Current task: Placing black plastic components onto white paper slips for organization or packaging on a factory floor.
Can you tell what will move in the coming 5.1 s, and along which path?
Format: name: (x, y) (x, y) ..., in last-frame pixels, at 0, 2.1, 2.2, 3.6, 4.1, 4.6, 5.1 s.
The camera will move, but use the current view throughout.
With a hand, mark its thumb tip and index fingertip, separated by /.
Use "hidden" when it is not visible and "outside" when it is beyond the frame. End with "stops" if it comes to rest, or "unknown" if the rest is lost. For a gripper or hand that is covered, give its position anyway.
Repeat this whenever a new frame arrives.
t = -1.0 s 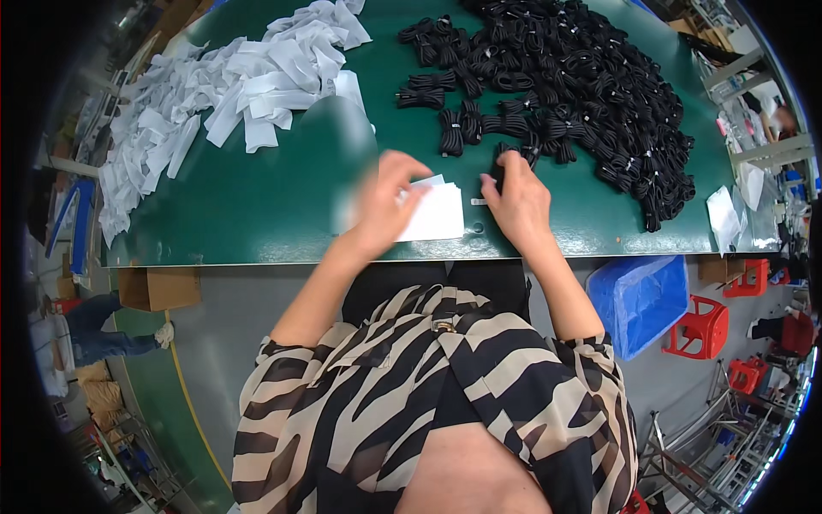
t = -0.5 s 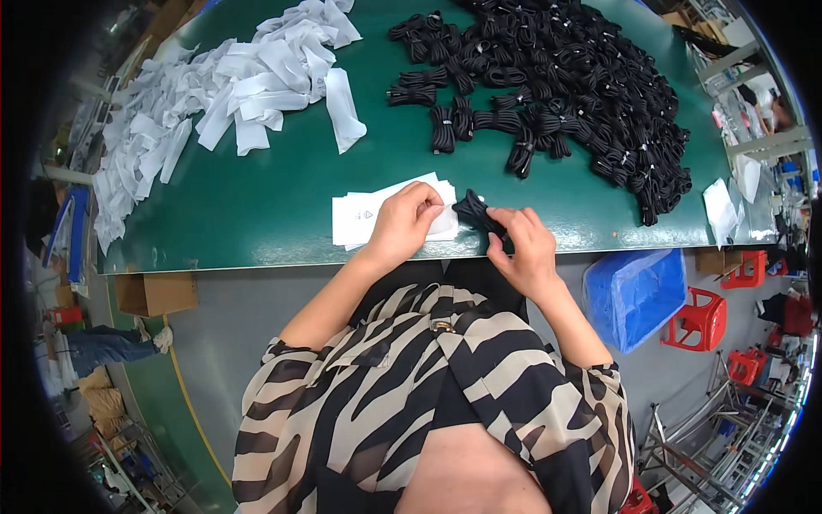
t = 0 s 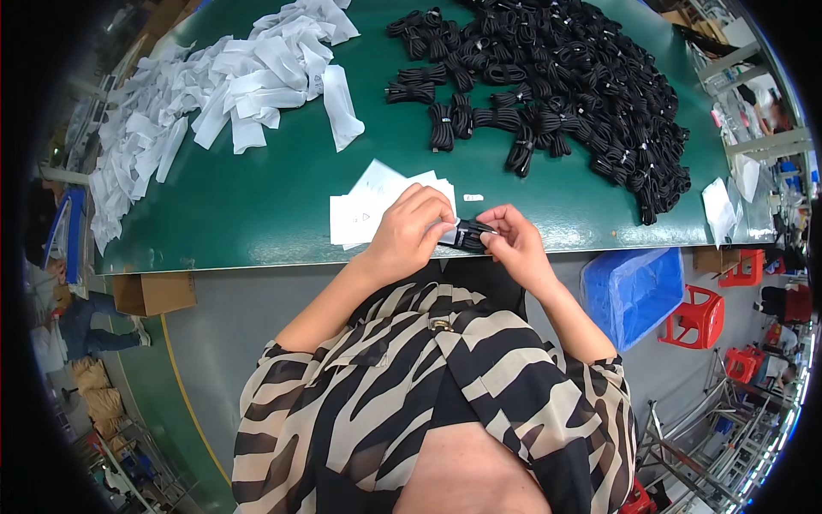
coiled black cable: (441, 127) (481, 157) (482, 163) (433, 182) (386, 176) hidden hidden
coiled black cable: (520, 153) (520, 153) (520, 153) (520, 153) (519, 160) (505, 182) (467, 225)
white packaging sleeve: (392, 199) (264, 145) stops
white packaging sleeve: hidden (378, 215) (378, 215) (402, 213) (374, 168) (287, 144) (287, 144)
left hand: (444, 225)/(442, 221) (444, 218)/(442, 209) (444, 217)/(441, 210) (412, 183)/(410, 185) (349, 131)/(356, 132) (412, 201)/(412, 186) (428, 213)/(427, 211)
right hand: (482, 243)/(477, 227) (492, 173)/(496, 165) (493, 181)/(497, 172) (487, 193)/(498, 167) (520, 170)/(535, 154) (512, 200)/(519, 180) (483, 242)/(481, 220)

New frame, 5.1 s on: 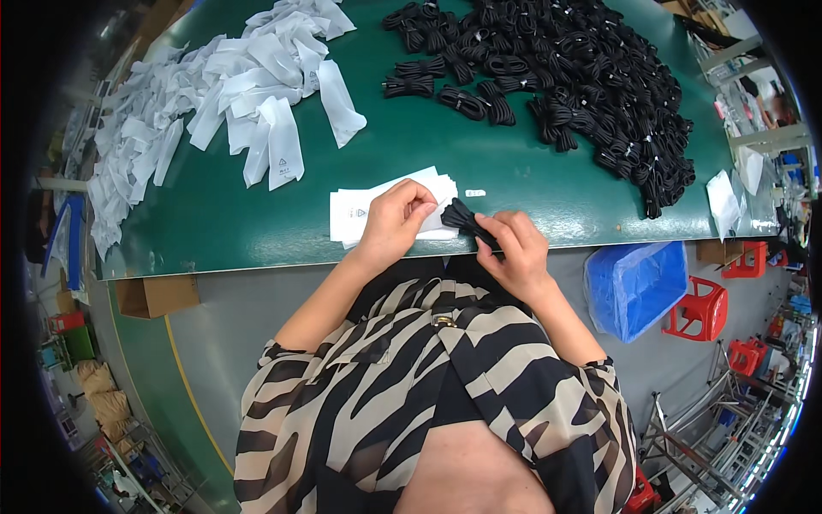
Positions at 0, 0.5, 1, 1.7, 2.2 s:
coiled black cable: (462, 103) (462, 103) (462, 103) (478, 221) (463, 215)
white packaging sleeve: (384, 209) (418, 216) (319, 102) (307, 104) (307, 104)
left hand: (429, 208)/(428, 206) (438, 215)/(435, 213) (320, 117)/(314, 102) (439, 212)/(435, 210) (439, 214)/(437, 209)
right hand: (486, 237)/(484, 216) (462, 237)/(464, 218) (466, 121)/(469, 94) (496, 227)/(488, 210) (466, 225)/(464, 198)

